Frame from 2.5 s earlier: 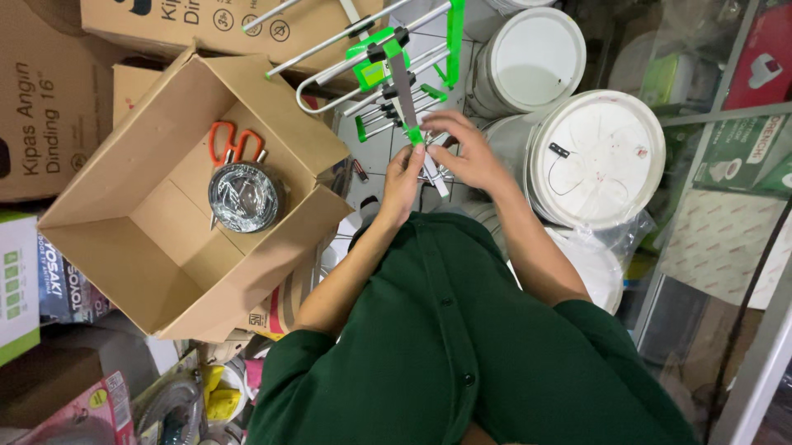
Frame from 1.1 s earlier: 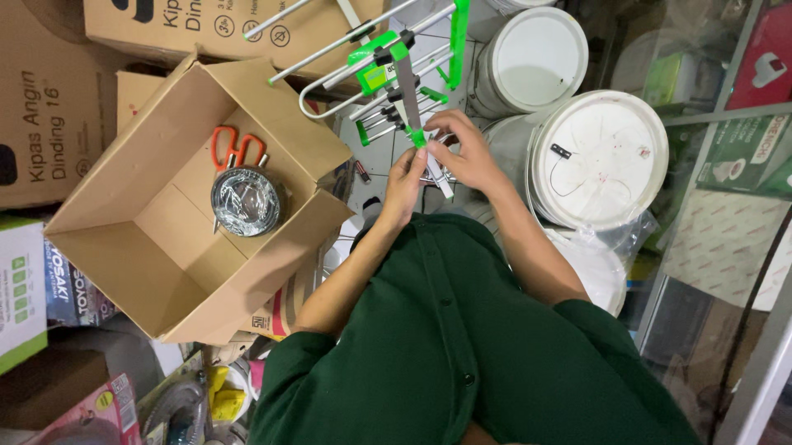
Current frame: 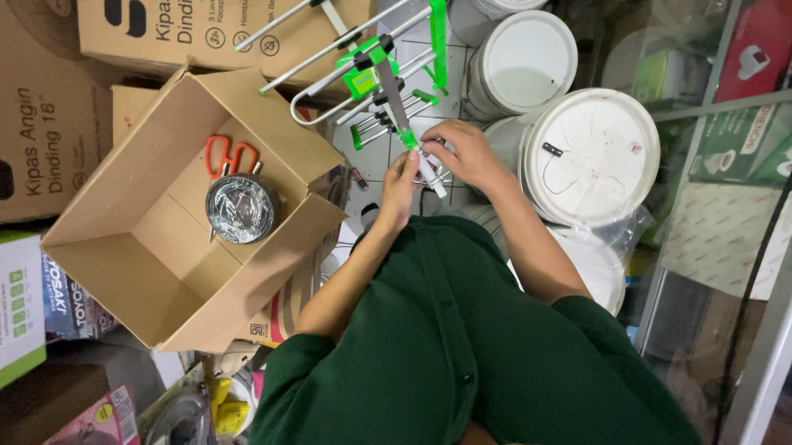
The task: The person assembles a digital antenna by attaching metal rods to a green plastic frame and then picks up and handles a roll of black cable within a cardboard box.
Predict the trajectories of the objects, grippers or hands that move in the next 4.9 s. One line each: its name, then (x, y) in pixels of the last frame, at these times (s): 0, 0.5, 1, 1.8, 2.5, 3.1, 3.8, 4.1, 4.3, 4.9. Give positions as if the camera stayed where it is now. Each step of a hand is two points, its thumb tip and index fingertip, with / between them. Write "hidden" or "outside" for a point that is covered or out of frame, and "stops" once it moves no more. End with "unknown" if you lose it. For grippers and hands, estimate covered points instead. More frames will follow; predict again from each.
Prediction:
right hand: (426, 148)/(426, 139) (428, 154)/(424, 136) (421, 132)/(426, 127) (425, 151)/(425, 145) (425, 157)/(422, 144) (420, 135)/(422, 130) (421, 139)/(428, 133) (422, 136)/(425, 133) (429, 162)/(426, 138) (432, 165)/(420, 142)

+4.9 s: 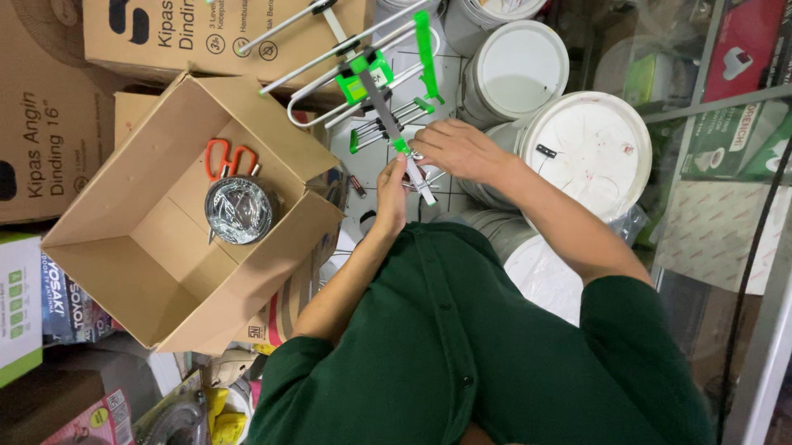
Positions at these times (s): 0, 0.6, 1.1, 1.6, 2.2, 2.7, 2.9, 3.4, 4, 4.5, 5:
small metal wing nut: (417, 155) (418, 151) (420, 153) (419, 157) (419, 155) (420, 155) (422, 153) (419, 160) (418, 160) (397, 155) (397, 155)
left hand: (398, 157)/(416, 162) (401, 155)/(419, 158) (401, 157)/(417, 162) (399, 157)/(414, 164) (401, 158)/(418, 161) (403, 157)/(421, 162) (403, 158)/(419, 164) (401, 161)/(417, 166) (398, 162)/(414, 167) (388, 167)/(386, 154) (362, 215)/(348, 190)
right hand: (425, 167)/(412, 144) (410, 141)/(421, 153) (424, 168)/(413, 144) (426, 167)/(414, 144) (415, 151)/(422, 151) (411, 147)/(422, 160) (428, 161)/(415, 145) (423, 167)/(413, 145) (416, 170)/(411, 145) (445, 140)/(438, 127) (396, 168)/(387, 160)

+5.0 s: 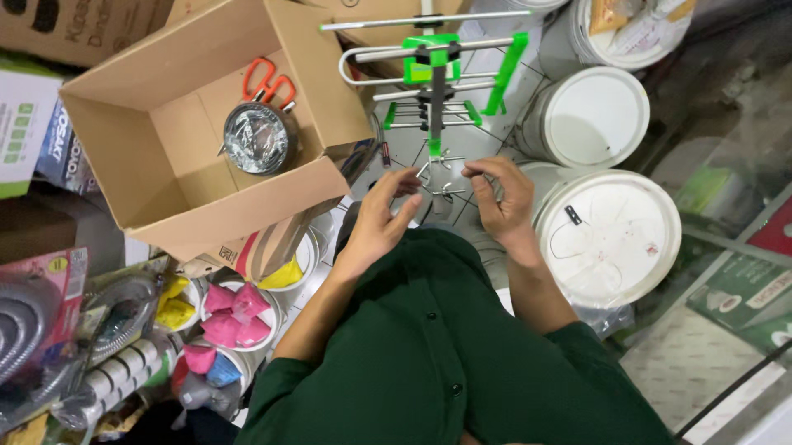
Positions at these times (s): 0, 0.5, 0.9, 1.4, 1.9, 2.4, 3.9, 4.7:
plastic-wrapped black cable coil: (260, 138) (260, 138) (260, 138) (279, 131) (271, 128) (285, 131) (541, 275) (582, 240)
left hand: (419, 199)/(418, 171) (267, 147)/(256, 114) (139, 113)/(114, 74) (157, 112)/(132, 79) (154, 104)/(113, 60) (166, 104)/(154, 56) (611, 294)/(610, 266) (672, 266)/(667, 244)
right hand: (474, 174)/(471, 164) (313, 151)/(309, 136) (178, 101)/(158, 73) (218, 110)/(213, 69) (176, 103)/(177, 62) (185, 107)/(213, 47) (677, 317)/(668, 285) (772, 355)/(755, 315)

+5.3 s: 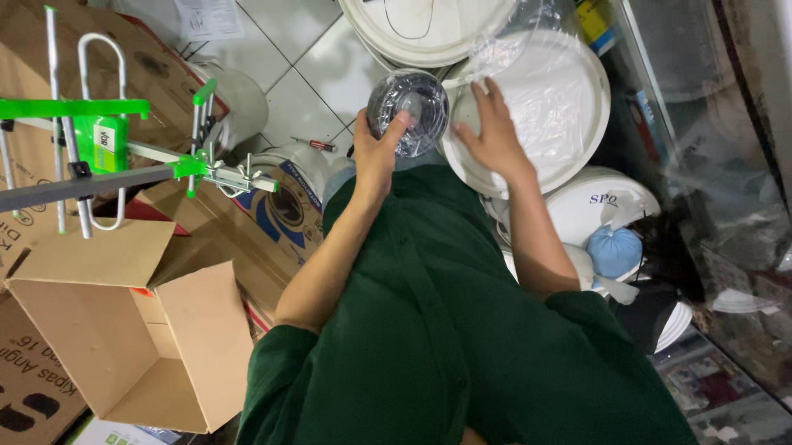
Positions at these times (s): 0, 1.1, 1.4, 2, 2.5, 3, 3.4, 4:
plastic-wrapped black cable coil: (408, 112) (421, 132) (420, 141) (314, 263) (189, 376) outside outside outside
left hand: (402, 113)/(388, 102) (410, 130)/(402, 112) (403, 140)/(393, 119) (317, 296)/(284, 241) (194, 402)/(161, 354) outside outside outside
right hand: (459, 125)/(477, 81) (444, 121)/(446, 86) (440, 127)/(431, 90) (320, 268)/(307, 204) (177, 389)/(180, 319) outside/(47, 392) outside outside

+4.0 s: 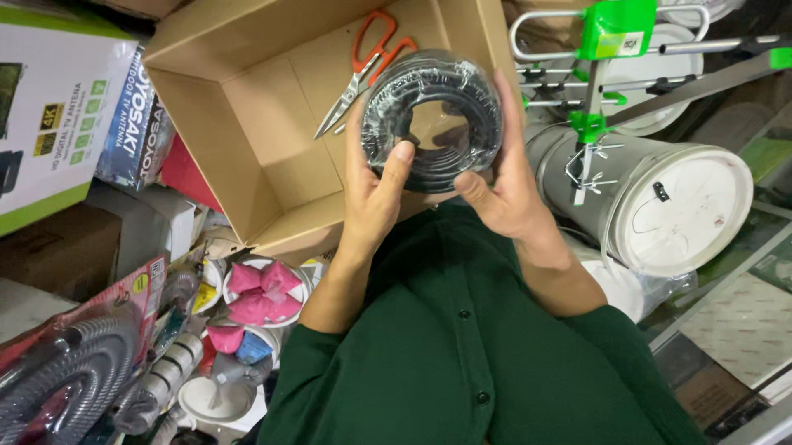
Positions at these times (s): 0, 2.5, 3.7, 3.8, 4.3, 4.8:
plastic-wrapped black cable coil: (432, 121) (298, 45) (307, 123) (318, 130) (466, 159) (733, 177)
open cardboard box: (322, 117) (409, 22) (293, 94) stops
left hand: (405, 144)/(376, 90) (254, 66)/(233, 20) (269, 162)/(239, 103) (277, 169)/(250, 107) (437, 190)/(407, 123) (626, 201)/(629, 111)
right hand: (459, 180)/(507, 80) (586, 13)/(576, 11) (423, 111)/(416, 92) (429, 118)/(405, 77) (518, 189)/(523, 110) outside

